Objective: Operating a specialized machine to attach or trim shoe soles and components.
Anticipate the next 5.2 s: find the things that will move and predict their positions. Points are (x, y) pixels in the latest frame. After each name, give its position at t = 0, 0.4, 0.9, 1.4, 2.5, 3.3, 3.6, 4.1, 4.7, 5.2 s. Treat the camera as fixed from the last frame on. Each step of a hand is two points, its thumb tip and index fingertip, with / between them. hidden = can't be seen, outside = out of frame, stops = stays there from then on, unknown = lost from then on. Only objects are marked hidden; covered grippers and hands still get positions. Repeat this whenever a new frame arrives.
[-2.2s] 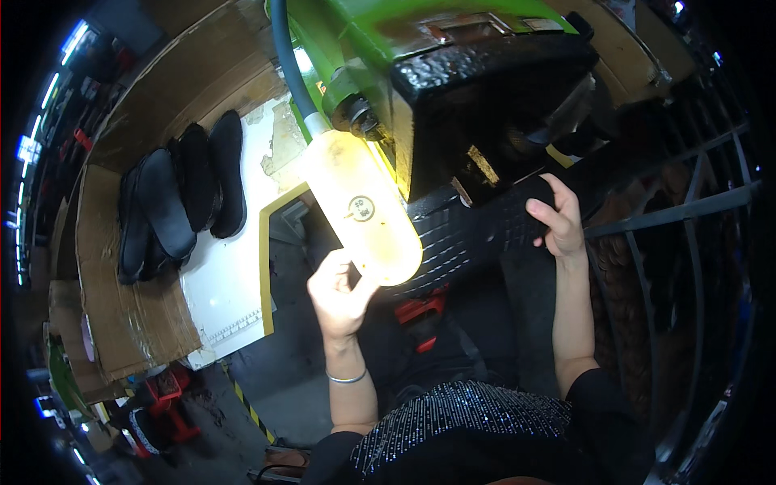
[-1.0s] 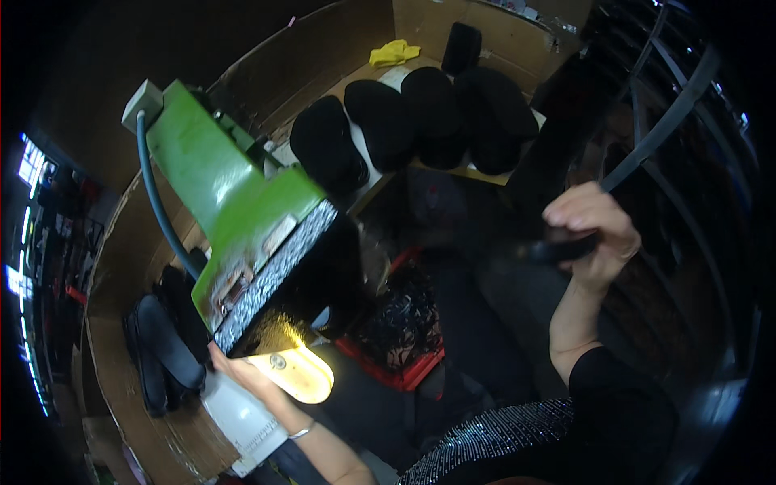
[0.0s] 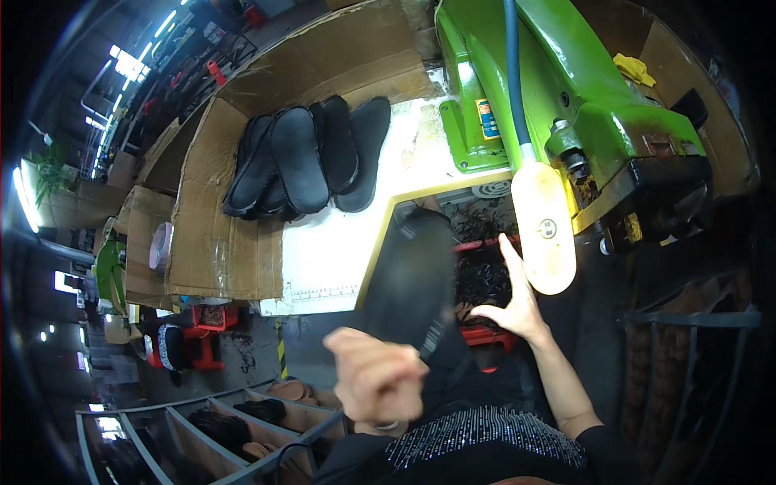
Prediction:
black rubber shoe sole: (415, 285) (511, 300) (566, 302) (593, 279) (552, 297) (525, 274) (530, 285) (483, 290) (414, 129) (419, 129)
black rubber shoe sole: (366, 153) (366, 153) (366, 153) (366, 153) (366, 153) (366, 153) (366, 153) (366, 153) (361, 202) (359, 247)
black rubber shoe sole: (338, 143) (338, 143) (338, 143) (338, 143) (338, 143) (338, 143) (338, 143) (338, 143) (338, 188) (320, 260)
left hand: (415, 349)/(408, 353) (506, 296)/(467, 257) (559, 271)/(550, 266) (524, 278)/(516, 254) (538, 289)/(528, 269) (406, 270)/(400, 252) (465, 322)/(459, 310) (386, 194)/(362, 175) (356, 254)/(336, 232) (345, 286)/(323, 276)
right hand: (481, 299)/(492, 265) (517, 334)/(520, 321) (530, 362)/(537, 330) (636, 287)/(643, 265) (558, 335)/(560, 322) (560, 269)/(573, 251) (529, 271)/(567, 244) (537, 338)/(544, 334) (452, 185)/(442, 171) (363, 295)/(381, 272)

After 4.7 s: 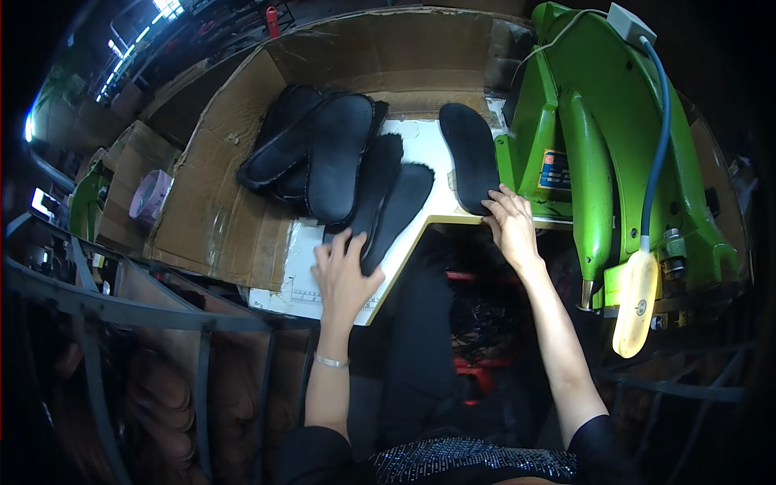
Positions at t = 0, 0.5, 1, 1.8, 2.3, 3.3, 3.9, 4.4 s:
black rubber shoe sole: (398, 213) (384, 261) (418, 396) (564, 356) (595, 343) (543, 324) (556, 349) (581, 335)
black rubber shoe sole: (375, 192) (339, 264) (371, 272) stops
left hand: (377, 267)/(361, 237) (359, 299)/(339, 283) (396, 445)/(356, 429) (587, 323)/(577, 318) (564, 328)/(558, 309) (451, 342)/(452, 323) (561, 332)/(558, 315) (531, 338)/(526, 310)
right hand: (490, 222)/(487, 206) (374, 312)/(393, 290) (472, 367)/(496, 302) (538, 407)/(545, 378) (643, 355)/(651, 344) (563, 324)/(582, 307) (537, 393)/(538, 373) (634, 335)/(641, 318)

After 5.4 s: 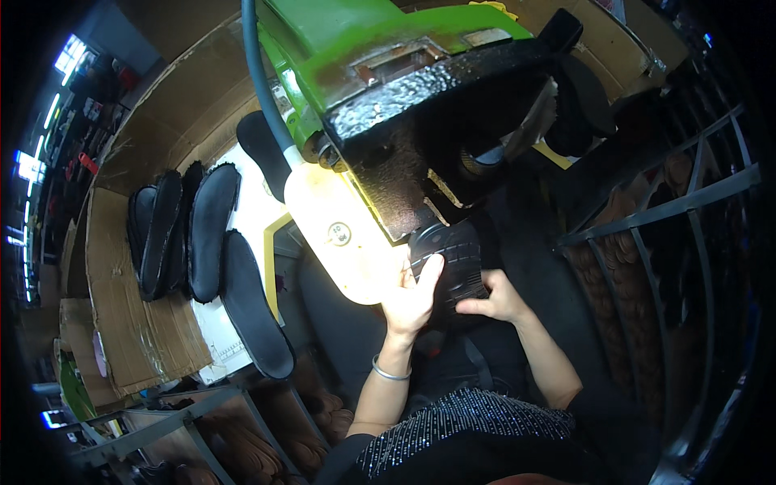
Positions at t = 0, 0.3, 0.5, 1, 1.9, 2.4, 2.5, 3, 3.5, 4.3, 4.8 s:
black rubber shoe sole: (449, 261) (474, 267) (476, 255) (312, 274) (238, 192) stops
black rubber shoe sole: (211, 230) (211, 230) (211, 230) (211, 230) (165, 389) (421, 290) (446, 288) (475, 272) (485, 229) (426, 270) (468, 261)
left hand: (437, 258)/(427, 243) (433, 262)/(420, 249) (409, 267)/(392, 249) (318, 342)/(318, 322) (206, 466)/(198, 456) (400, 286)/(359, 272) (428, 271)/(403, 262) (437, 243)/(428, 244) (416, 261)/(395, 250) (406, 320)/(402, 304) (440, 249)/(426, 239)
right hand: (459, 297)/(462, 283) (515, 273)/(524, 267) (517, 250)/(526, 236) (332, 298)/(317, 261) (277, 272)/(256, 219) (469, 319)/(467, 312) (476, 322)/(476, 315) (532, 293)/(531, 262) (544, 150)/(544, 131) (424, 254)/(435, 224) (498, 303)/(492, 286)

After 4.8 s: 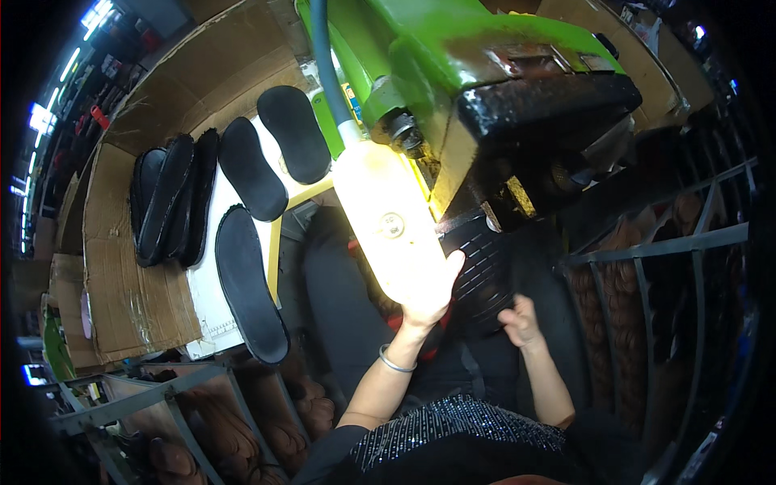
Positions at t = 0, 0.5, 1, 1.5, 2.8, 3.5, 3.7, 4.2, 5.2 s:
black rubber shoe sole: (247, 285) (247, 285) (247, 285) (247, 285) (249, 289) (459, 288) (475, 277) (484, 287) (456, 250)
black rubber shoe sole: (475, 269) (471, 254) (438, 278) (483, 276) hidden hidden hidden hidden hidden
left hand: (452, 253)/(439, 242) (389, 291)/(367, 267) (410, 325)/(406, 293) (447, 262)/(434, 242) (280, 360)/(261, 323) (452, 276)/(432, 257) (470, 247)/(459, 241) (471, 245)/(459, 244) (358, 264)/(349, 249)
right hand: (498, 314)/(494, 297) (536, 212)/(540, 192) (434, 264)/(460, 209) (523, 298)/(526, 280) (458, 282)/(459, 277) (478, 331)/(477, 322) (478, 337)/(476, 321) (501, 338)/(498, 318) (535, 198)/(530, 173)

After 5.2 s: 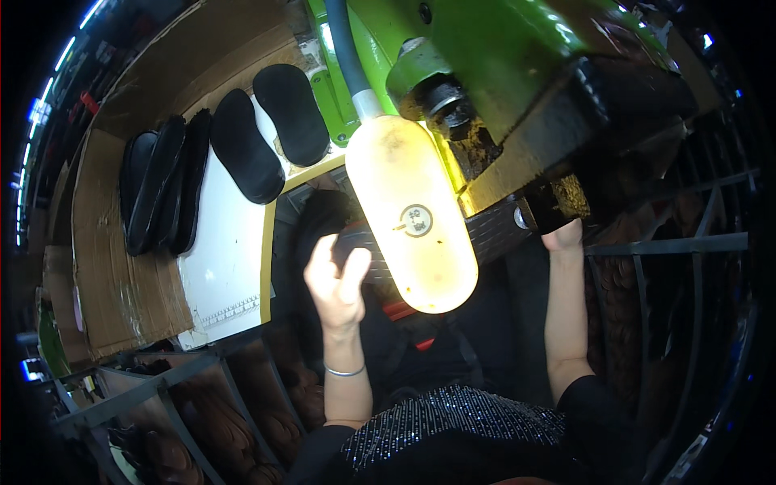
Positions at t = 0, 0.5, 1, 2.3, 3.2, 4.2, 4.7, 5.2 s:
black rubber shoe sole: (467, 240) (428, 263) (475, 262) (439, 269) (243, 145) stops
black rubber shoe sole: (155, 183) (155, 183) (155, 183) (155, 183) (155, 184) (387, 295) (507, 238) (476, 231)
left hand: (361, 252)/(351, 236) (374, 318)/(373, 296) (472, 244)/(466, 228) (406, 322)/(401, 309) (189, 212)/(155, 207) (351, 316)/(325, 290) (435, 249)/(407, 229) (413, 273)/(389, 244)
right hand: (549, 189)/(543, 164) (448, 243)/(463, 219) (462, 325)/(460, 298) (440, 245)/(476, 207) (275, 192)/(267, 171) (458, 292)/(469, 274) (575, 224)/(575, 206) (547, 220)/(553, 204)

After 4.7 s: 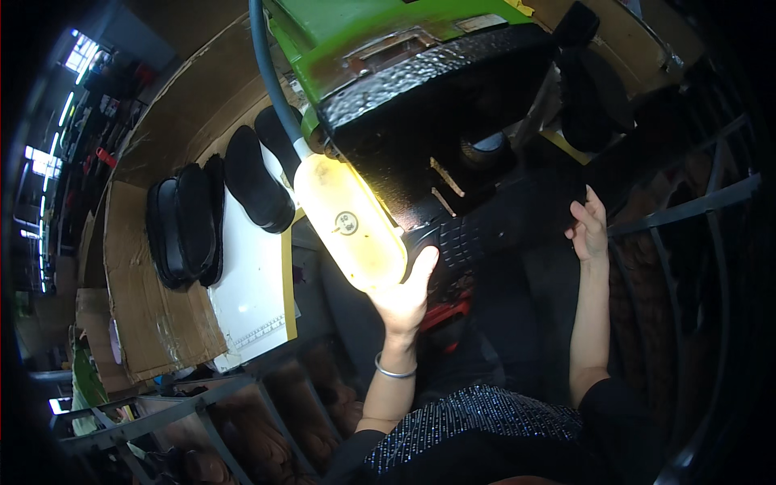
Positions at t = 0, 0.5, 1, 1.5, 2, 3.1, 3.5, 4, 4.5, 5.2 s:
black rubber shoe sole: (497, 230) (462, 229) (462, 221) (402, 270) (458, 244) (555, 281) (534, 277) (504, 243) (445, 238) (441, 248)
thin black rubber trim strip: hidden hidden hidden hidden hidden (353, 360) (397, 328) hidden hidden hidden
left hand: (427, 251)/(399, 236) (410, 275)/(382, 251) (402, 253)/(384, 244) (378, 307)/(356, 307) (414, 259)/(415, 273) (189, 364)/(209, 366) (361, 318)/(361, 313) (449, 273)/(420, 262) (379, 256)/(367, 249) (437, 270)/(422, 246)
right hand: (571, 205)/(570, 188) (538, 207)/(544, 190) (542, 191)/(549, 173) (493, 216)/(500, 194) (508, 236)/(519, 215) (625, 245)/(627, 237) (611, 248)/(614, 236) (575, 224)/(577, 207) (518, 197)/(520, 188) (442, 240)/(460, 202)

